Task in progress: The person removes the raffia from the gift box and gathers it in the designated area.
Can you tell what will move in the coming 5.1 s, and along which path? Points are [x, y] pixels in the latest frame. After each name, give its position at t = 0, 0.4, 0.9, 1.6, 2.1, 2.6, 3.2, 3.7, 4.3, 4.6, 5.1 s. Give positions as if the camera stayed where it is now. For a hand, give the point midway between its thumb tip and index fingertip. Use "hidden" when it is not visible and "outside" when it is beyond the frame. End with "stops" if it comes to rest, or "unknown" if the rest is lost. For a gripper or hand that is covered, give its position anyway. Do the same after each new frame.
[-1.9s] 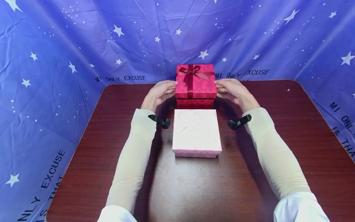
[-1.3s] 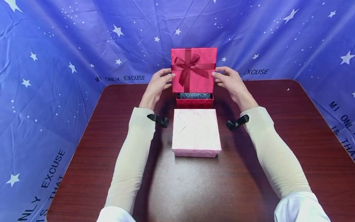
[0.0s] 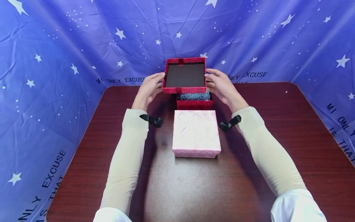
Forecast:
red box lid with a bow: [185, 75] [176, 75] [162, 79] [146, 87] [144, 97] [145, 101] stops
left hand: [167, 72] [159, 73] [146, 77] [131, 86] [130, 96] [132, 99] [131, 99] [131, 87] [166, 83] [178, 88] [181, 92]
right hand: [207, 71] [198, 71] [183, 75] [165, 85] [161, 95] [160, 100] [159, 95] [158, 81] [179, 72] [189, 75] [194, 83]

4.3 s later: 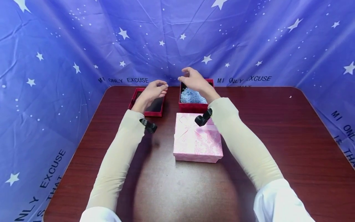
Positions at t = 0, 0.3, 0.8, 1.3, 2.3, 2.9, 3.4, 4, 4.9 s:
bunch of light blue raffia: [193, 97] [193, 97] [193, 97] [194, 95] [197, 92] [200, 88] [203, 84] [216, 76] [241, 83]
left hand: [169, 84] [181, 90] [183, 94] stops
right hand: [182, 74] [192, 77] [197, 85] [194, 92] [198, 86] [204, 77] [209, 71] [223, 62] [250, 72]

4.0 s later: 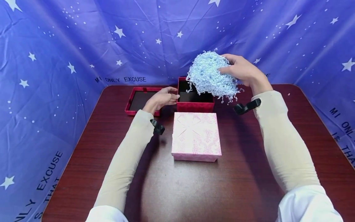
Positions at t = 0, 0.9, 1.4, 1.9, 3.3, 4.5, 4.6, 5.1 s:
bunch of light blue raffia: [213, 75] [239, 81] [246, 90] [251, 98] stops
left hand: [181, 93] [181, 94] [181, 94] [181, 94] [177, 104] [180, 122] stops
right hand: [221, 60] [248, 70] [256, 79] [260, 88] [248, 85] [218, 126] stops

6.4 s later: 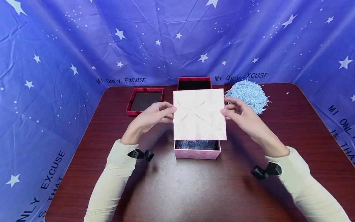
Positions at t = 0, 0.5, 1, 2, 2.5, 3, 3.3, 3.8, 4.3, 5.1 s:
pink box lid with a bow: [200, 115] [201, 97] [197, 92] [168, 98] [152, 105] [140, 114] [136, 118] [136, 130] [135, 133] [133, 134]
left hand: [178, 110] [177, 95] [170, 86] [149, 100] [132, 108] [123, 118] [120, 122] [121, 131] [121, 135] [117, 126]
right hand: [226, 104] [229, 98] [230, 93] [195, 105] [173, 114] [158, 123] [153, 128] [152, 137] [152, 141] [145, 142]

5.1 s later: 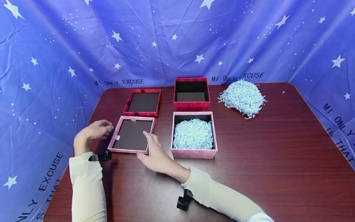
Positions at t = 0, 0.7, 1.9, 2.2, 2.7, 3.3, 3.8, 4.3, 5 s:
bunch of light blue raffia: [193, 134] [193, 134] [193, 134] [185, 134] [185, 134] [183, 135] [187, 133] [190, 129] [196, 116]
left hand: [114, 127] [141, 110] [178, 120] stops
right hand: [142, 142] [154, 124] [190, 125] [189, 127] [187, 133] [185, 135] [187, 131] [191, 121] [204, 105]

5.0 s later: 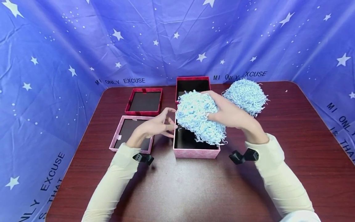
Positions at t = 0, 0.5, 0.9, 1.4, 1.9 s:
bunch of light blue raffia: [201, 117] [223, 105] [247, 109] [258, 126] hidden
right hand: [207, 104] [233, 92] [259, 96] [265, 113] unknown

